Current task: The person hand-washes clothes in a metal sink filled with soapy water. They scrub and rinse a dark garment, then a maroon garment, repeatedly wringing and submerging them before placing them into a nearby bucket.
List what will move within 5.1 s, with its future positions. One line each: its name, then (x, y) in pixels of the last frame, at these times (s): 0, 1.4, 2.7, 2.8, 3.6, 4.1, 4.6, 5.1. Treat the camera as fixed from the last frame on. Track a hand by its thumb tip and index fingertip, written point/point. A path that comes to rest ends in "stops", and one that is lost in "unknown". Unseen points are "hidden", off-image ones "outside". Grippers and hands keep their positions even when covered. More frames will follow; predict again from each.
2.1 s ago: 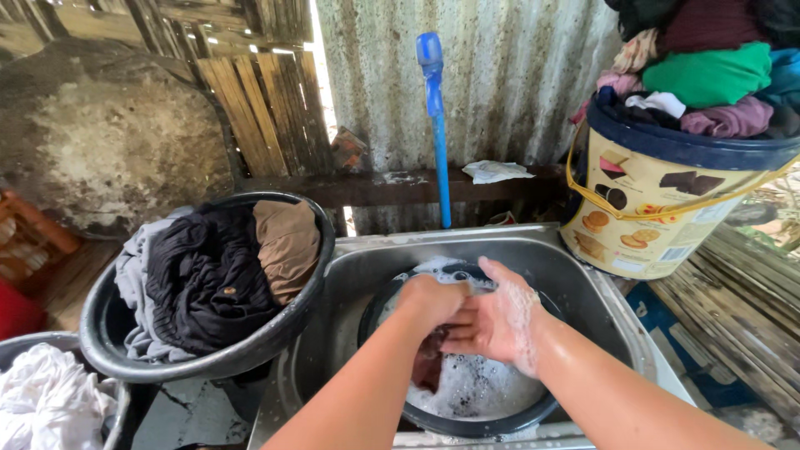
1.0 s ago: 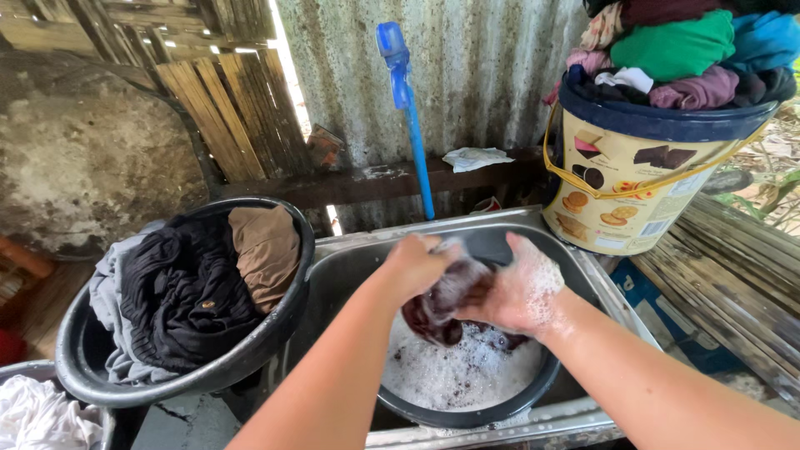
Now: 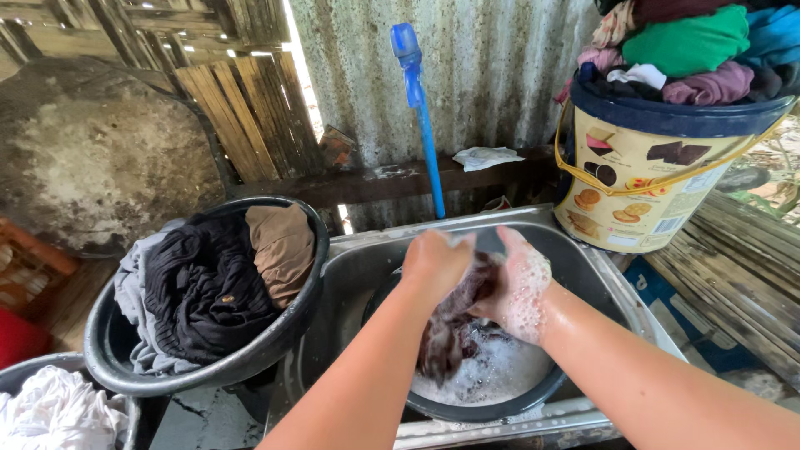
maroon garment: (455, 319) (496, 328) (481, 326) (469, 331) (475, 327) (484, 309) (492, 297) (483, 312)
left hand: (475, 236)/(455, 261) (535, 269)/(512, 258) (464, 256)/(466, 262) (456, 249)/(478, 270) (443, 251)/(439, 259) (537, 229)/(529, 222) (479, 253)/(477, 238) (466, 287)/(449, 268)
right hand: (470, 266)/(462, 254) (493, 252)/(465, 256) (479, 259)/(466, 270) (482, 246)/(466, 253) (514, 256)/(510, 254) (488, 234)/(470, 211) (501, 204)/(486, 212) (496, 231)/(486, 236)

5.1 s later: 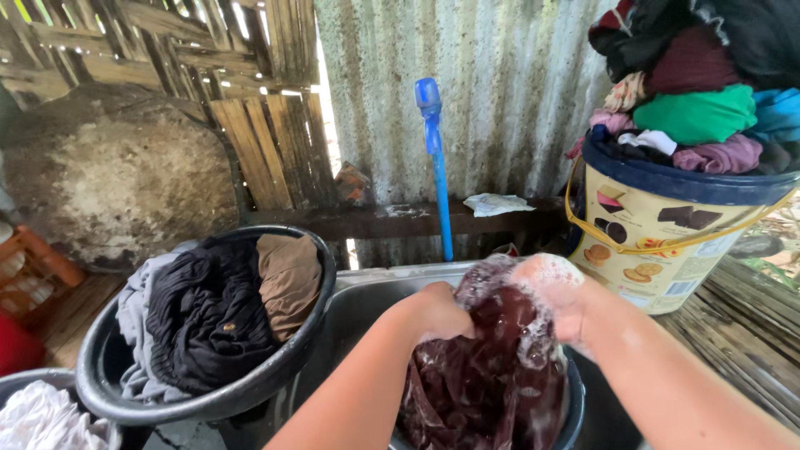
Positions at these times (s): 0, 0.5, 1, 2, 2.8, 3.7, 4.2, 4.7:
maroon garment: (488, 363) (485, 369) (483, 367) (445, 307) (460, 353) (474, 352) (465, 367) (462, 361)
left hand: (471, 334)/(454, 313) (492, 335)/(471, 329) (489, 303)/(495, 310) (435, 197)/(460, 207) (477, 246)/(473, 247) (481, 247)/(454, 245) (473, 255)/(462, 251) (490, 281)/(446, 290)
right hand: (505, 279)/(494, 283) (492, 299)/(468, 302) (496, 328)/(492, 321) (477, 250)/(465, 258) (507, 234)/(501, 247) (515, 249)/(526, 240) (482, 320)/(482, 324) (484, 273)/(483, 282)

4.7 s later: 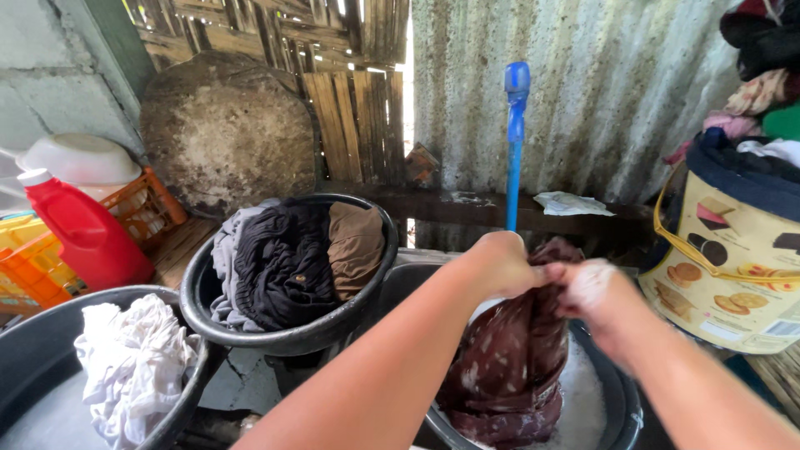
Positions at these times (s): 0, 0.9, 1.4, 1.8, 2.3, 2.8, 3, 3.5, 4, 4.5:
maroon garment: (512, 354) (519, 360) (504, 345) (503, 348) (508, 352) (517, 357) (521, 354) (544, 351) (538, 344) (527, 347)
left hand: (556, 279)/(506, 281) (542, 292)/(530, 267) (489, 271)/(520, 272) (505, 249)/(519, 252) (475, 264)/(484, 268) (513, 260)/(529, 273) (505, 285)/(496, 298) (576, 292)/(568, 264) (537, 252)/(546, 268) (548, 234)/(555, 250)
right hand: (549, 271)/(546, 280) (575, 239)/(584, 250) (587, 270)/(586, 261) (528, 284)/(533, 274) (564, 286)/(553, 291) (549, 329)/(549, 331) (593, 279)/(574, 286) (626, 240)/(583, 257) (588, 289)/(601, 290) (573, 309)/(559, 296)

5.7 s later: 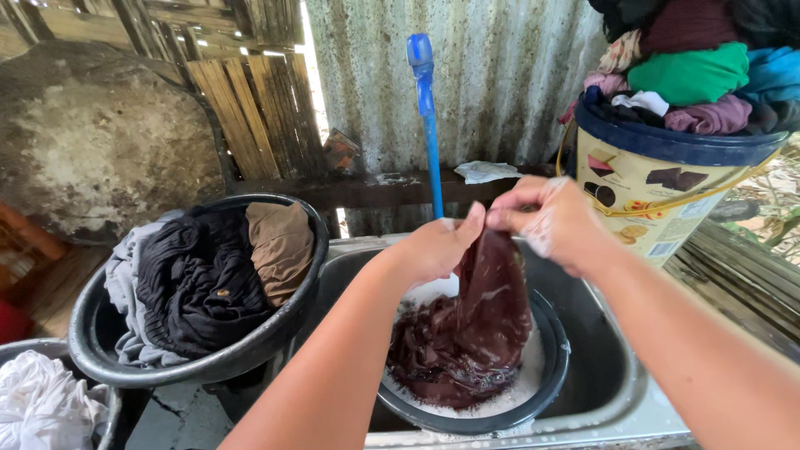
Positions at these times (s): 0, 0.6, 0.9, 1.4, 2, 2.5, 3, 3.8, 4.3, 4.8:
maroon garment: (472, 320) (478, 331) (473, 319) (482, 319) (479, 322) (480, 322) (484, 312) (476, 349) (476, 346) (477, 306)
left hand: (474, 200)/(476, 254) (488, 262)/(482, 261) (459, 236)/(461, 234) (470, 245)/(467, 234) (471, 219)/(473, 237) (471, 210)/(487, 223) (434, 239)/(424, 238) (491, 249)/(491, 240) (470, 271)/(487, 272) (478, 238)/(468, 242)
right hand: (491, 220)/(494, 215) (483, 248)/(496, 239) (532, 255)/(523, 256) (547, 222)/(533, 223) (502, 242)/(512, 226) (508, 299)/(512, 284) (532, 235)/(519, 237) (520, 348)/(519, 312) (488, 295)/(478, 279) (539, 211)/(505, 215)

